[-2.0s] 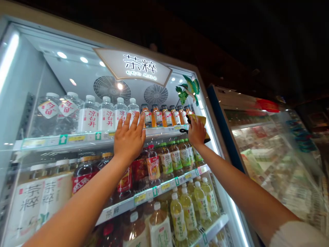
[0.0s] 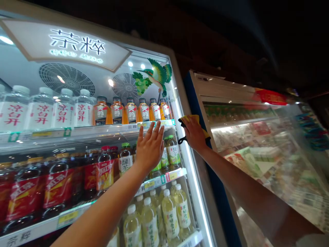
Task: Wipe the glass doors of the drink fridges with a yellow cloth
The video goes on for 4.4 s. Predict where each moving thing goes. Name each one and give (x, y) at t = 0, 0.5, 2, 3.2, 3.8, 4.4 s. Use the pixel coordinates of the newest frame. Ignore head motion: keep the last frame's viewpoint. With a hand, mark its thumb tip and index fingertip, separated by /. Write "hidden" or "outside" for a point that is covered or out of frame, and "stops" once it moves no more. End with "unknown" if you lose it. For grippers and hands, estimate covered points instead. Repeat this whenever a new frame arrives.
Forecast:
yellow cleaning cloth: (194, 127) (190, 126) (166, 135) (131, 154) (118, 167) (120, 156)
left hand: (163, 142)/(166, 124) (159, 147)/(163, 129) (126, 161)/(124, 141) (91, 172)/(91, 147) (64, 188)/(65, 159) (35, 193)/(24, 162)
right hand: (185, 128)/(182, 119) (181, 128)/(177, 118) (156, 136)/(150, 127) (121, 161)/(109, 148) (107, 175)/(95, 159) (106, 160)/(98, 146)

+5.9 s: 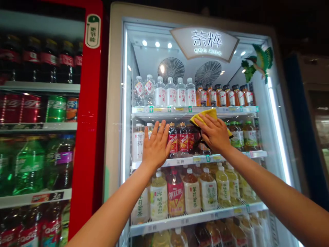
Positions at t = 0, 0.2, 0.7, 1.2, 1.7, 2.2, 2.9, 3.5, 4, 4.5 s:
yellow cleaning cloth: (210, 123) (197, 120) (197, 126) (186, 124) (174, 121) (159, 120) (141, 132) (132, 131) (131, 125) (142, 144)
left hand: (170, 141)/(169, 124) (169, 141)/(168, 124) (168, 142)/(167, 125) (144, 151)/(145, 132) (127, 147)/(128, 128) (124, 150)/(123, 131) (114, 159)/(114, 139) (112, 168)/(109, 147) (103, 172)/(100, 150) (106, 172)/(102, 150)
right hand: (201, 130)/(193, 120) (185, 122)/(181, 110) (185, 129)/(180, 119) (175, 124)/(170, 113) (164, 122)/(160, 111) (150, 121)/(144, 114) (131, 136)/(121, 134) (120, 141)/(110, 138) (117, 131)/(109, 127) (131, 150)/(121, 143)

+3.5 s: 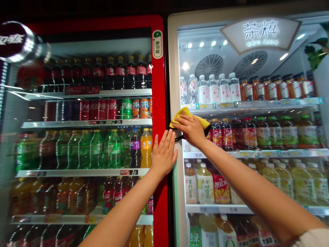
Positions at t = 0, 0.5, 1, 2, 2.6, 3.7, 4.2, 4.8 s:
yellow cleaning cloth: (189, 121) (189, 116) (200, 132) (218, 140) (236, 128) (276, 137) (289, 138) (292, 126)
left hand: (177, 150)/(175, 133) (173, 152)/(171, 135) (175, 152)/(172, 135) (193, 148)/(192, 131) (205, 145)/(207, 130) (233, 144)/(238, 127) (244, 146)/(250, 130) (262, 138)/(271, 121)
right hand: (181, 129)/(172, 127) (178, 121)/(171, 118) (190, 137)/(181, 131) (208, 142)/(200, 133) (227, 134)/(217, 123) (260, 139)/(256, 125) (274, 138)/(269, 124) (282, 134)/(268, 121)

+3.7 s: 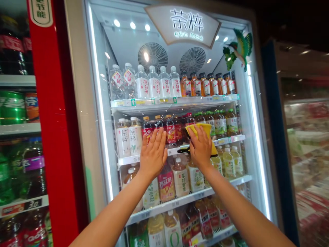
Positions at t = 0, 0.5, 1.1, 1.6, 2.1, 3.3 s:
yellow cleaning cloth: (201, 137) (211, 137) (215, 125) (222, 124) (224, 121) (250, 124)
left hand: (166, 149)/(166, 131) (177, 149)/(179, 132) (193, 138)/(197, 122) (194, 138)/(197, 122) (194, 139)/(200, 123) (221, 138)/(230, 122)
right hand: (191, 140)/(186, 127) (202, 137)/(197, 124) (209, 133)/(198, 121) (215, 130)/(207, 119) (218, 125)/(211, 119) (240, 126)/(237, 116)

